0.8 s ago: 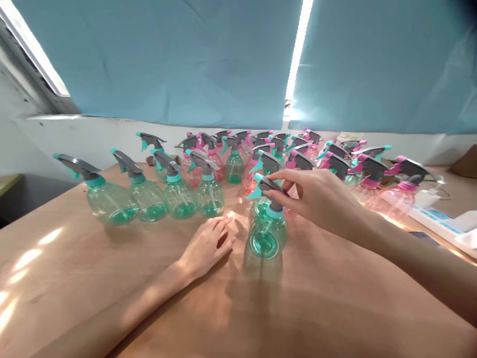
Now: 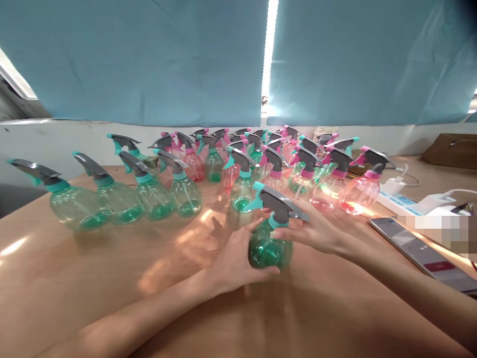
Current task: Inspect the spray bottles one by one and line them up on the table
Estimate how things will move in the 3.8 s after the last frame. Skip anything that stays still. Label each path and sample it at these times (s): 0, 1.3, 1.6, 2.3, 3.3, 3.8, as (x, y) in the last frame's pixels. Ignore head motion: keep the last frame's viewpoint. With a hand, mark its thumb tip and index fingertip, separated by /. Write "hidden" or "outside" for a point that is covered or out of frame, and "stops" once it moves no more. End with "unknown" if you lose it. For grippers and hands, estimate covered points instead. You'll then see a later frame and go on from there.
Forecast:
green spray bottle with grey and teal trigger: (271, 235) (270, 226) stops
left hand: (278, 274)/(268, 216) (240, 257)/(242, 232) stops
right hand: (269, 231)/(264, 211) (256, 204)/(251, 207) (257, 203)/(264, 212) (261, 208)/(251, 204) (261, 211)/(248, 188) (262, 211)/(249, 198)

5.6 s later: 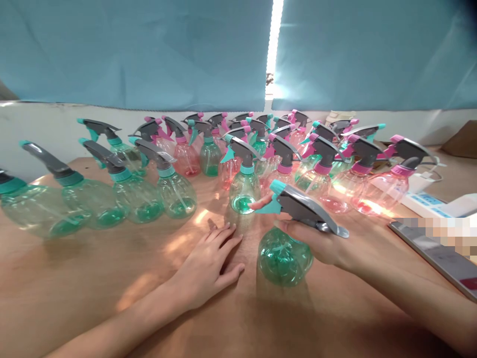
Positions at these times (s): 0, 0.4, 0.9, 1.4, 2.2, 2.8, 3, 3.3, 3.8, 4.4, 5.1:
right hand: (279, 221)/(258, 210) (278, 222)/(265, 212) (279, 224)/(263, 210) (278, 224)/(264, 210) (272, 224)/(258, 216) (274, 217)/(292, 229) (275, 220)/(264, 215) (274, 220)/(257, 204) (281, 227)/(253, 196) (280, 231)/(252, 198) (276, 232)/(247, 198)

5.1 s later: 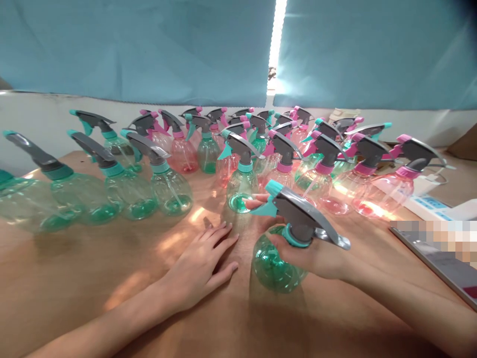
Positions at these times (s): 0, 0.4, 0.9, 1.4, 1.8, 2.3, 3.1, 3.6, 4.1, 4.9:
right hand: (272, 235)/(241, 198) (278, 236)/(247, 201) (276, 235)/(252, 207) (273, 237)/(248, 195) (271, 237)/(247, 195) (270, 236)/(247, 195) (270, 236)/(246, 194) (280, 238)/(256, 215) unknown

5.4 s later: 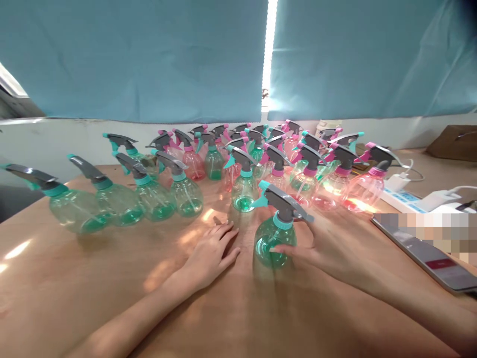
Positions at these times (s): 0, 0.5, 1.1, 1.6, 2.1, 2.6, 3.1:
green spray bottle with grey and teal trigger: (277, 231) (223, 207) (216, 192) (216, 189) stops
left hand: (237, 248)/(237, 230) (197, 259)/(201, 240) (202, 250)/(207, 235) (212, 246)/(216, 231) (212, 243)/(217, 230) (231, 239)/(235, 225) (240, 238)/(242, 226)
right hand: (276, 247)/(276, 217) (215, 218)/(223, 198) (208, 197)/(216, 177) (210, 195)/(218, 172) (246, 200)/(248, 193) (237, 185)/(248, 170) (237, 189)/(248, 174)

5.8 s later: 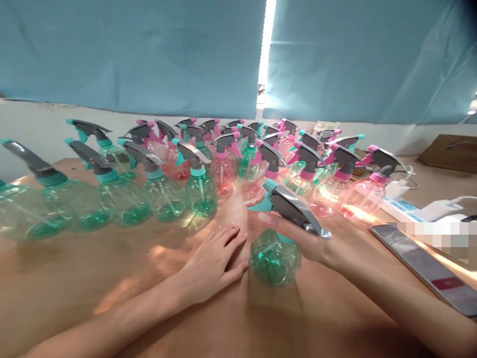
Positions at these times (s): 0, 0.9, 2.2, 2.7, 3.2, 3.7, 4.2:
right hand: (264, 217)/(276, 219) (265, 221)/(269, 221) (262, 226)/(255, 212) unknown

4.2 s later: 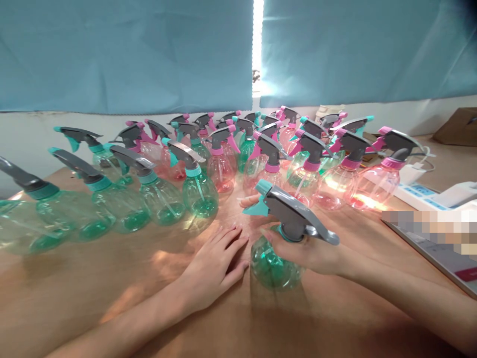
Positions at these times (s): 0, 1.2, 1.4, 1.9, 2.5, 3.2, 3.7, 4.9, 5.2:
right hand: (265, 235)/(244, 209) (277, 236)/(270, 234) (276, 236)/(293, 238) (277, 231)/(270, 226) (273, 230)/(260, 231) (274, 228)/(274, 237) (269, 229)/(266, 232) (278, 230)/(272, 224) (274, 226)/(266, 222)

